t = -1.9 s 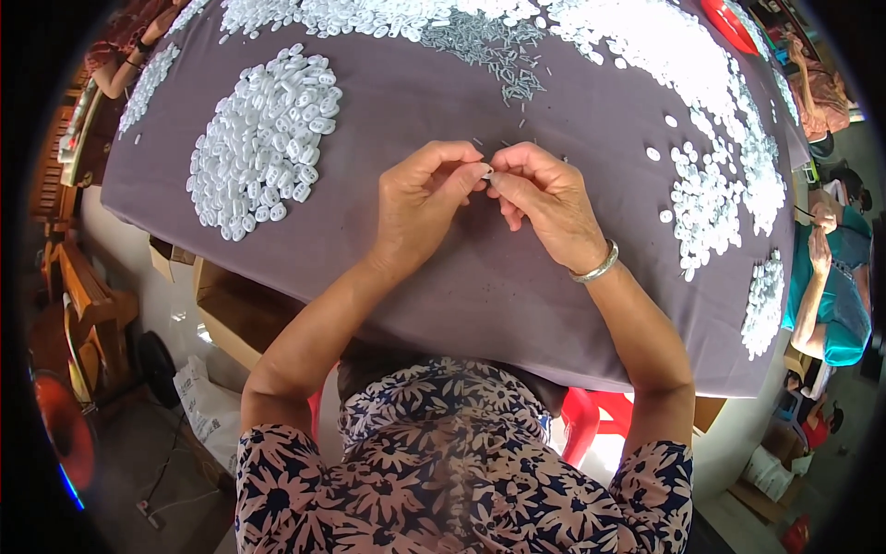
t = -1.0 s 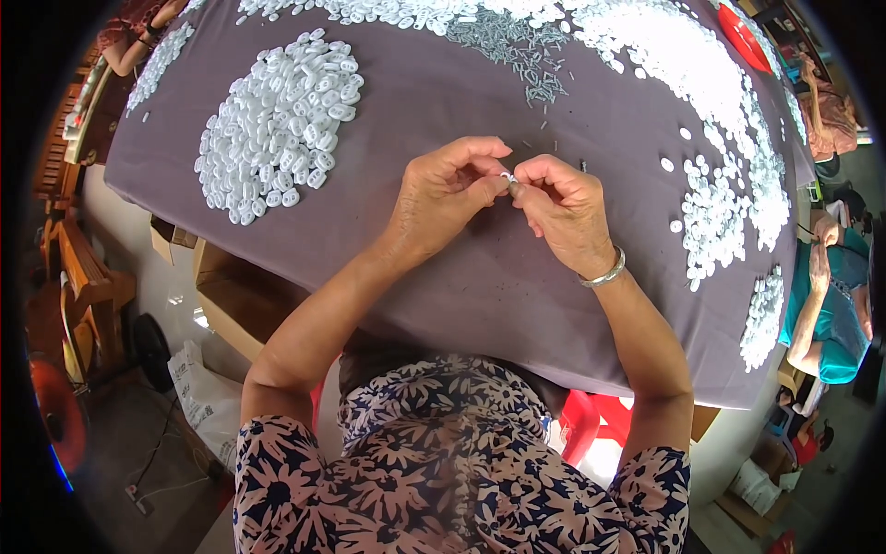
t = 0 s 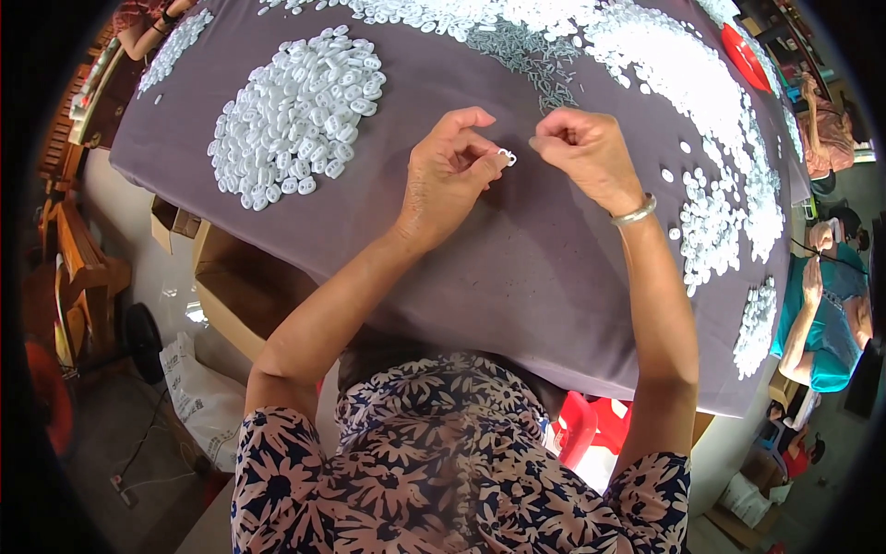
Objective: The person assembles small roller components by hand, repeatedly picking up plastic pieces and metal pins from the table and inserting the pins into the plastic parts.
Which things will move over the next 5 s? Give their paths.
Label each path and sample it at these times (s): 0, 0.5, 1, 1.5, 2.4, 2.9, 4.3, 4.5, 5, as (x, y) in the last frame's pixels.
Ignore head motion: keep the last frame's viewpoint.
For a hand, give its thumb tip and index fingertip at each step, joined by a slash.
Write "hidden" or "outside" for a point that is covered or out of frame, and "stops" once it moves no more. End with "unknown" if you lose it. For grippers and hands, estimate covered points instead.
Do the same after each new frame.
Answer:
white plastic roller piece: (507, 158) (523, 171) (526, 175) (526, 176) (509, 169) (505, 170) (514, 172) (514, 173) (522, 179)
white oval plastic roller housing: (667, 176) (667, 176) (667, 176) (667, 176) (667, 176) (667, 176) (606, 145) (612, 151) (544, 151)
small metal pin: (524, 147) (538, 150) (528, 166) hidden hidden (510, 163) (519, 164) (519, 164) (528, 170)
left hand: (506, 158)/(491, 124) (520, 171)/(509, 141) (521, 175)/(509, 145) (521, 175)/(509, 145) (507, 174)/(495, 140) (500, 170)/(499, 148) (513, 177)/(512, 160) stops
right hand: (538, 142)/(542, 148) (551, 159)/(546, 157) (538, 160)/(531, 164) unknown

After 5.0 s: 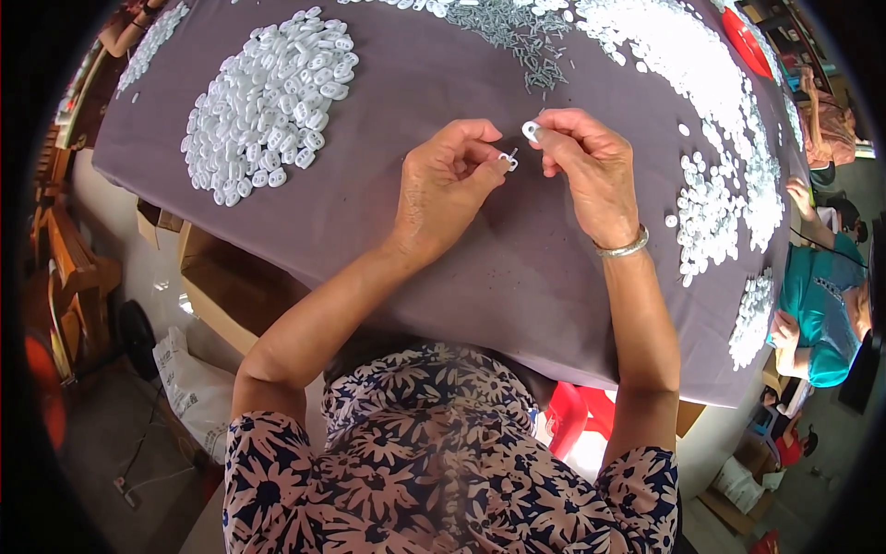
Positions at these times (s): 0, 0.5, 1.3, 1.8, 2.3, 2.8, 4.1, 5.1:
white oval plastic roller housing: (532, 132) (522, 142) (521, 144) (512, 154) (516, 157) (509, 162) hidden hidden
left hand: (500, 164)/(496, 137) (503, 165)/(497, 136) (506, 164)/(498, 135) (505, 163)/(496, 131) (500, 165)/(502, 140) (501, 164)/(502, 139) (499, 185)/(524, 153) (401, 121)/(402, 108)
right hand: (541, 134)/(533, 125) (534, 143)/(524, 136) (531, 146)/(525, 140) (522, 158)/(517, 150) (520, 174)/(522, 151) (514, 179)/(513, 153) (495, 200)/(522, 197) (728, 130)/(690, 179)

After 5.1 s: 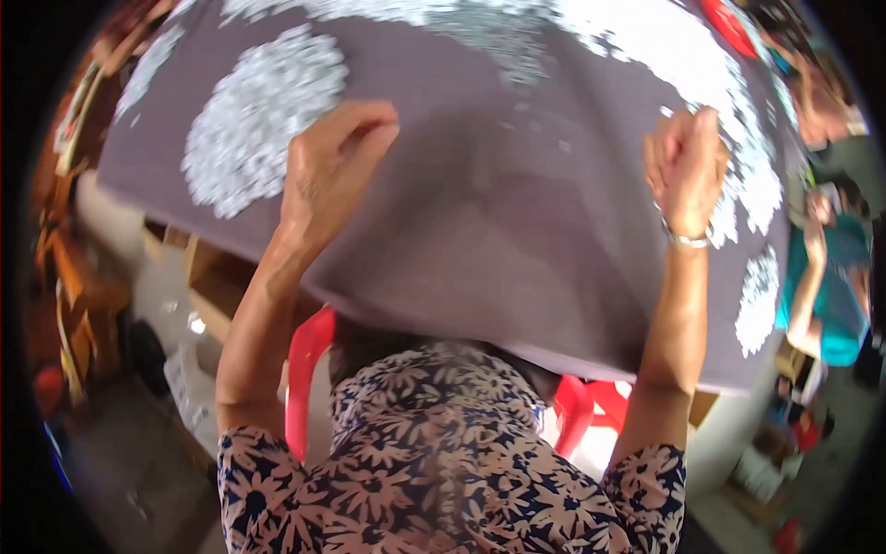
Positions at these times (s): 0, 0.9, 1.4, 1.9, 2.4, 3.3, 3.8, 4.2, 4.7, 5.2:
white plastic roller piece: hidden hidden hidden (546, 152) (511, 153) (495, 151) (495, 155) (498, 156) (502, 162) (504, 164)
small metal pin: (507, 125) (507, 125) (507, 125) (507, 125) (507, 125) (507, 125) (507, 125) (505, 137) (504, 153) (501, 155)
left hand: (385, 128)/(386, 116) (502, 183)/(507, 172) (501, 182)/(505, 173) (490, 170)/(496, 150) (500, 163)/(494, 108) (488, 156)/(484, 115) (487, 158)/(475, 115) (490, 158)/(475, 111) (493, 164)/(481, 116) (494, 165)/(484, 117)
right hand: (707, 106)/(675, 161) (658, 200)/(662, 191) (672, 209)/(677, 207) (557, 153)/(558, 147) (519, 149)/(517, 146) (512, 157)/(505, 151) (548, 121)/(547, 119) (518, 125)/(522, 125) (516, 137)/(513, 138) (507, 145)/(505, 148)

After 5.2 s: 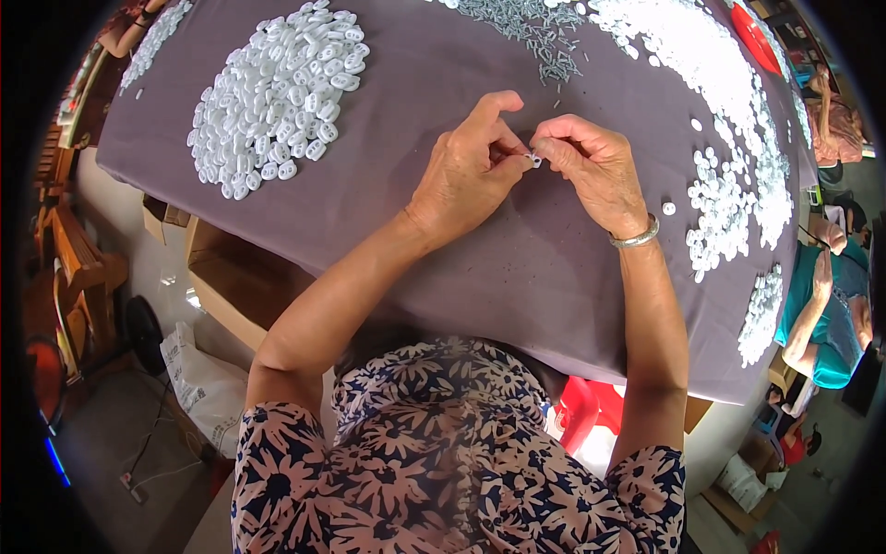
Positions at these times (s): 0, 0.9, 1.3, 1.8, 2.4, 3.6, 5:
white plastic roller piece: (534, 159) (531, 163) (531, 157) (517, 144) (529, 157) (538, 167) (540, 174)
white oval plastic roller housing: (669, 208) (669, 208) (669, 208) (669, 208) (664, 206) (635, 164) (543, 154)
small metal pin: (533, 151) (531, 147) (530, 146) (520, 136) (530, 145) (541, 156) (541, 166)
left hand: (524, 160)/(517, 110) (521, 161)/(507, 103) (518, 156)/(502, 101) (511, 149)/(510, 106) (523, 156)/(519, 116) (535, 170)/(532, 126) (531, 174)/(531, 126)
right hand: (540, 141)/(536, 144) (537, 148)/(538, 147) (546, 153)/(544, 154) (528, 151)/(523, 151) (670, 211)/(677, 208) (642, 168)/(638, 161) (552, 148)/(544, 144)

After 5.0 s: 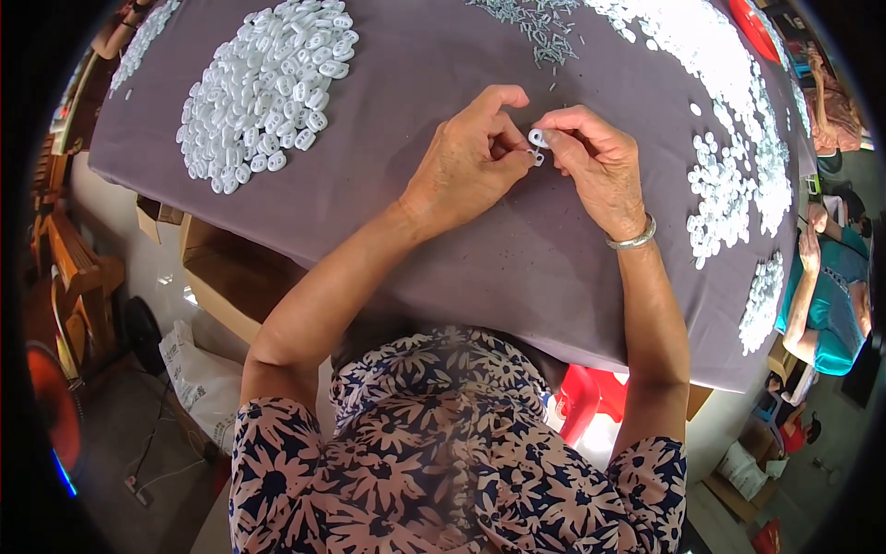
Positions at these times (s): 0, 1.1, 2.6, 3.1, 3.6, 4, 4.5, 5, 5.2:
white plastic roller piece: (536, 158) (538, 154) (539, 178) (487, 144) (426, 110) hidden hidden hidden hidden
white oval plastic roller housing: (539, 137) (538, 142) (541, 177) (488, 143) (427, 110) hidden hidden hidden hidden
left hand: (527, 158)/(526, 109) (528, 155)/(523, 101) (529, 165)/(553, 122) (527, 165)/(556, 124) (420, 104)/(418, 100) (248, 92)/(245, 83) (494, 95)/(475, 150) (503, 106)/(486, 160) (503, 107)/(485, 160)
right hand: (548, 131)/(540, 127) (540, 160)/(536, 134) (525, 178)/(548, 176) (518, 175)/(540, 176) (555, 154)/(586, 172) (583, 133)/(590, 162) (542, 207)/(539, 204) (712, 172)/(711, 165) (698, 171)/(698, 163)

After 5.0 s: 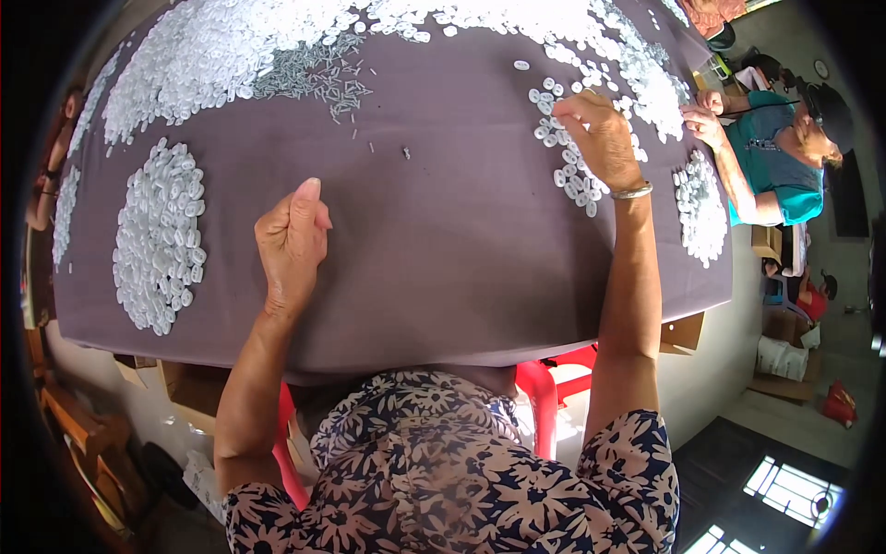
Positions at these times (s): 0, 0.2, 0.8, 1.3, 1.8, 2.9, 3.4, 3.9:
white plastic roller piece: hidden hidden (475, 127) (344, 185) (350, 197) stops
small metal pin: (371, 147) (371, 147) (371, 147) (371, 147) (371, 147) (380, 149) (368, 168) (354, 192)
left hand: (308, 182)/(319, 232) (309, 183)/(319, 232) (349, 200)/(338, 180) (343, 196)/(316, 151) (347, 206)/(328, 161) (353, 207)/(336, 176) (354, 206)/(329, 170) (351, 203)/(324, 164)
right hand: (564, 114)/(560, 108) (553, 122)/(549, 114) (481, 121)/(474, 116) (356, 180)/(347, 177) (360, 192)/(357, 199) (380, 146)/(402, 140) (363, 175)/(353, 175) (352, 184)/(348, 184)

